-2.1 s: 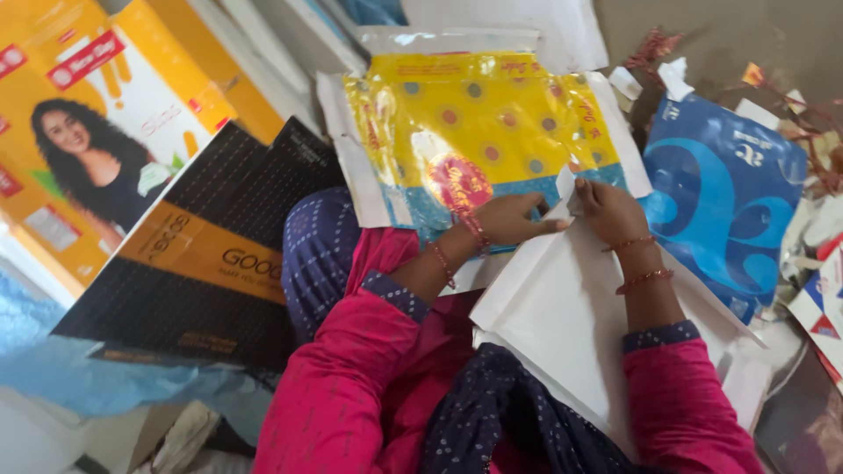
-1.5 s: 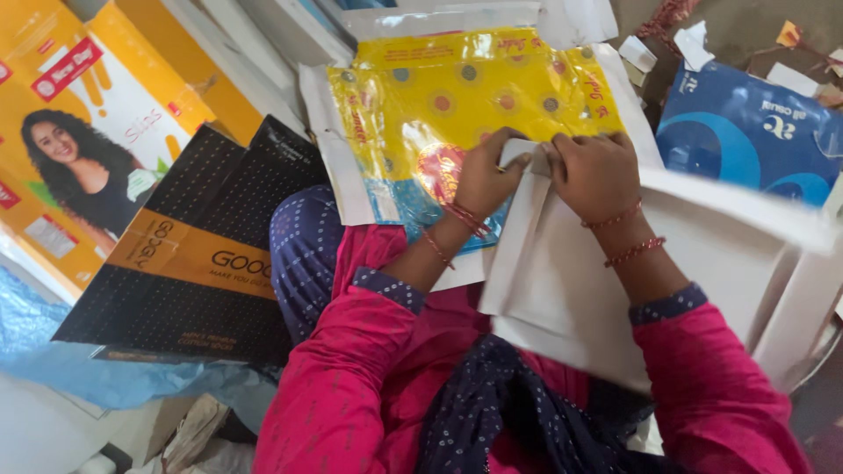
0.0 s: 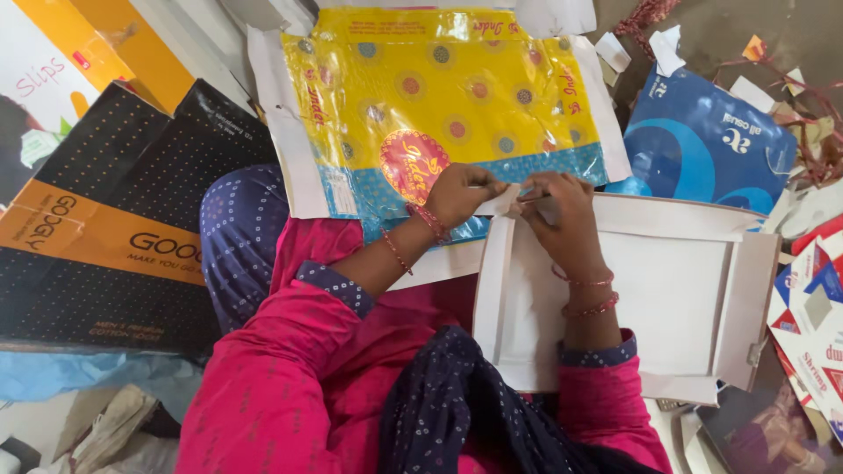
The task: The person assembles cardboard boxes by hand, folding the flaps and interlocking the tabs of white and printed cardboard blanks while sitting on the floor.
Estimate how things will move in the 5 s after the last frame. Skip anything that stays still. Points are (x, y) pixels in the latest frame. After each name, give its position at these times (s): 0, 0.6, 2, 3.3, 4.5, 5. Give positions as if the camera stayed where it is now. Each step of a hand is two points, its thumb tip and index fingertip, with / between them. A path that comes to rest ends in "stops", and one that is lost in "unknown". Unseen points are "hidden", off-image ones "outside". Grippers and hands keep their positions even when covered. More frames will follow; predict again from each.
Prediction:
white cardboard box blank with brown Rani print: (626, 292) (624, 286) (582, 271) (582, 271) (623, 306) (640, 311)
black and orange Googly flattened box: (125, 237) (125, 237) (222, 219) (91, 130) (62, 128) (64, 118)
small white cardboard scrap: (499, 201) (489, 136) hidden hidden hidden hidden
left hand: (505, 186)/(502, 190) (481, 134)/(478, 129) (177, 261)/(154, 235) outside (225, 84)/(144, 25) (134, 51)/(77, 34)
right hand: (515, 209)/(526, 191) (507, 212)/(517, 185) (565, 148)/(560, 135) (542, 167)/(536, 153) (533, 194)/(533, 177) (549, 195)/(545, 179)

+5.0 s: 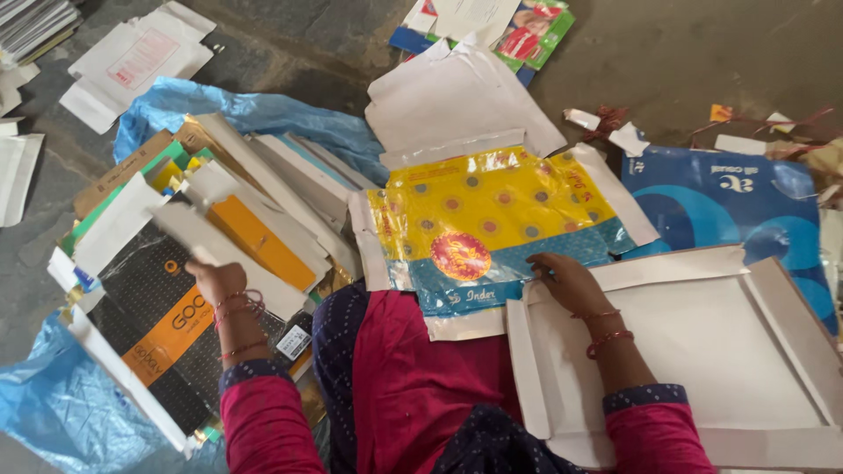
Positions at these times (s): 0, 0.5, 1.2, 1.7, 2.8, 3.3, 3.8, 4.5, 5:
white cardboard box blank with brown Rani print: (672, 355) (645, 333) (603, 332) (605, 333) (588, 331) (585, 336) (614, 337) (626, 319) (617, 325)
black and orange Googly flattened box: (191, 316) (181, 322) (203, 302) (200, 300) (175, 292) (188, 270) (214, 269) stops
left hand: (233, 261)/(203, 261) (258, 243)/(193, 270) (256, 220)/(220, 237) (313, 225)/(248, 228) (282, 372)/(253, 321) (266, 349)/(268, 295) (317, 296)/(311, 265) (520, 321)/(504, 265) (511, 306)/(502, 286)
right hand: (539, 273)/(531, 262) (531, 266)/(524, 252) (530, 270)/(524, 257) (525, 268)/(520, 257) (518, 265)/(515, 256) (522, 262)/(520, 254) (522, 270)/(522, 268) (526, 265)/(524, 254) (550, 257)/(550, 252)

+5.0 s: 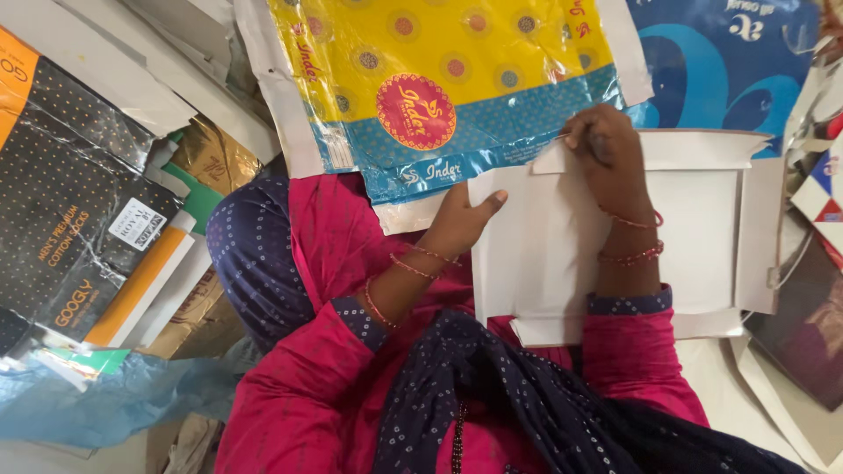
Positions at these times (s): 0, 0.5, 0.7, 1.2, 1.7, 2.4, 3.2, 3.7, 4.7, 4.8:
white cardboard box blank with brown Rani print: (632, 237) (632, 264) (633, 265) (645, 284) (608, 246) (598, 224) (586, 228) (602, 253) hidden hidden
left hand: (502, 199)/(489, 170) (542, 210)/(538, 180) (536, 210)/(534, 185) (540, 237)/(541, 214) (526, 249)/(526, 227) (502, 254)/(501, 243) (352, 324)/(367, 310) unknown
right hand: (568, 143)/(574, 139) (698, 235)/(670, 211) (693, 247)/(682, 194) (748, 176)/(800, 151) (608, 172)/(601, 174) (636, 141)/(626, 144) (641, 127)/(632, 132) (649, 136)/(638, 140) unknown

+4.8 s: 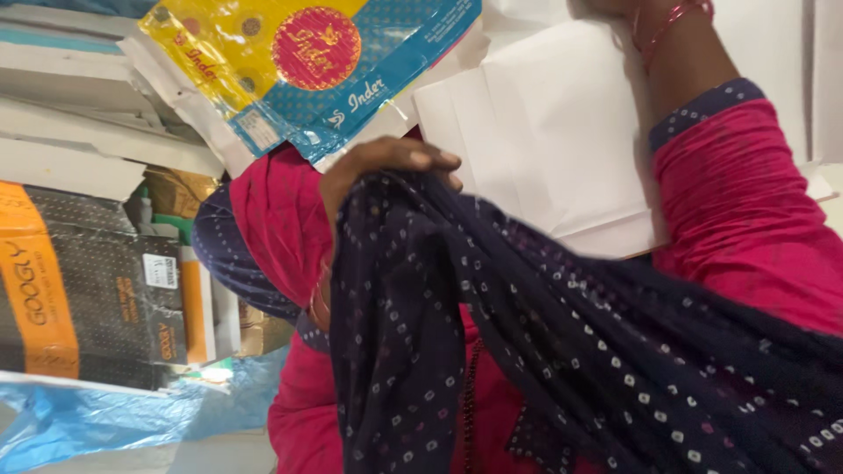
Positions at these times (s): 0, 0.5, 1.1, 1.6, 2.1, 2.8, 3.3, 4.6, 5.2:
white cardboard box blank with brown Rani print: hidden hidden (499, 148) (513, 139) (478, 124) (499, 104) (487, 84) outside (348, 17)
left hand: (407, 193)/(419, 159) (382, 147)/(406, 131) (379, 167)/(372, 152) (378, 166)/(363, 147) (335, 166)/(317, 153) (461, 240)/(460, 200) (421, 195)/(435, 173) (230, 77)/(220, 63) (268, 89)/(231, 93)

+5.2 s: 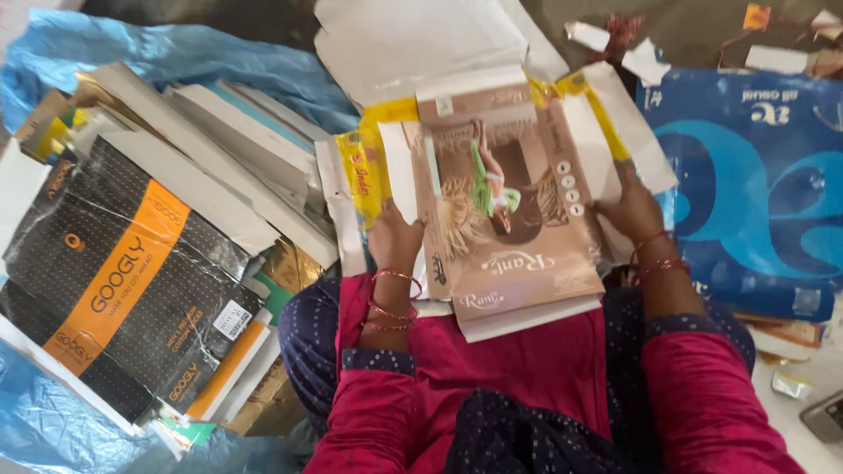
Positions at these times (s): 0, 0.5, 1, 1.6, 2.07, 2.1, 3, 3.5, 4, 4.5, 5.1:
white cardboard box blank with brown Rani print: (503, 204) (495, 197) (492, 202) (486, 202) (472, 199) (468, 197) (469, 196) (337, 200) (140, 261) (113, 270) (118, 276)
left hand: (423, 219)/(393, 207) (422, 218)/(388, 203) (416, 219)/(385, 200) (410, 218)/(387, 201) (396, 216)/(377, 201) (394, 215)/(377, 202) (417, 198)/(397, 165) (207, 220)/(165, 213) (101, 348)/(73, 342) (150, 271)/(87, 258) (231, 241)/(165, 218)
right hand: (592, 206)/(620, 161) (583, 205)/(623, 169) (574, 211)/(574, 175) (549, 218)/(538, 189) (499, 327)/(491, 279) (493, 333)/(483, 287) (508, 313)/(496, 290) (538, 257)/(530, 246) (510, 289)/(495, 276) (508, 302)/(498, 290) (505, 310)/(497, 296)

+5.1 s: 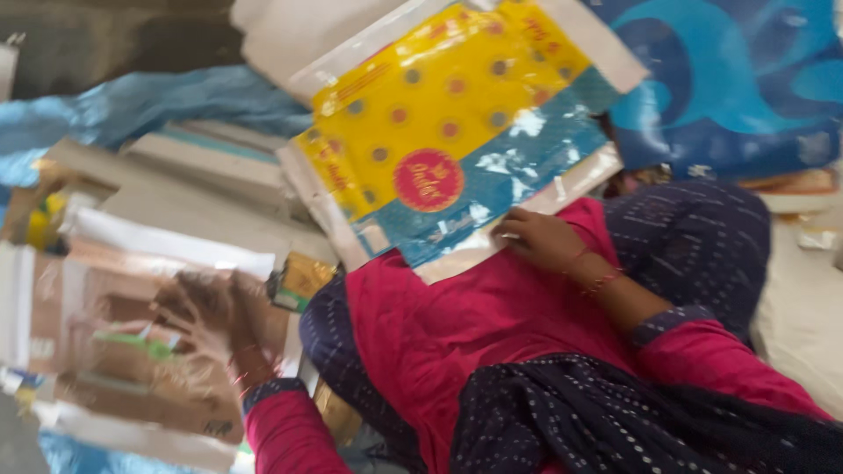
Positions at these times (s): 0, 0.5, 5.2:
white cardboard box blank with brown Rani print: (151, 336) (131, 331) hidden
left hand: (235, 273)/(173, 273) (200, 270)/(137, 264) (459, 162)/(414, 134)
right hand: (507, 245)/(495, 234) (514, 217)/(504, 199) (473, 197)/(471, 189)

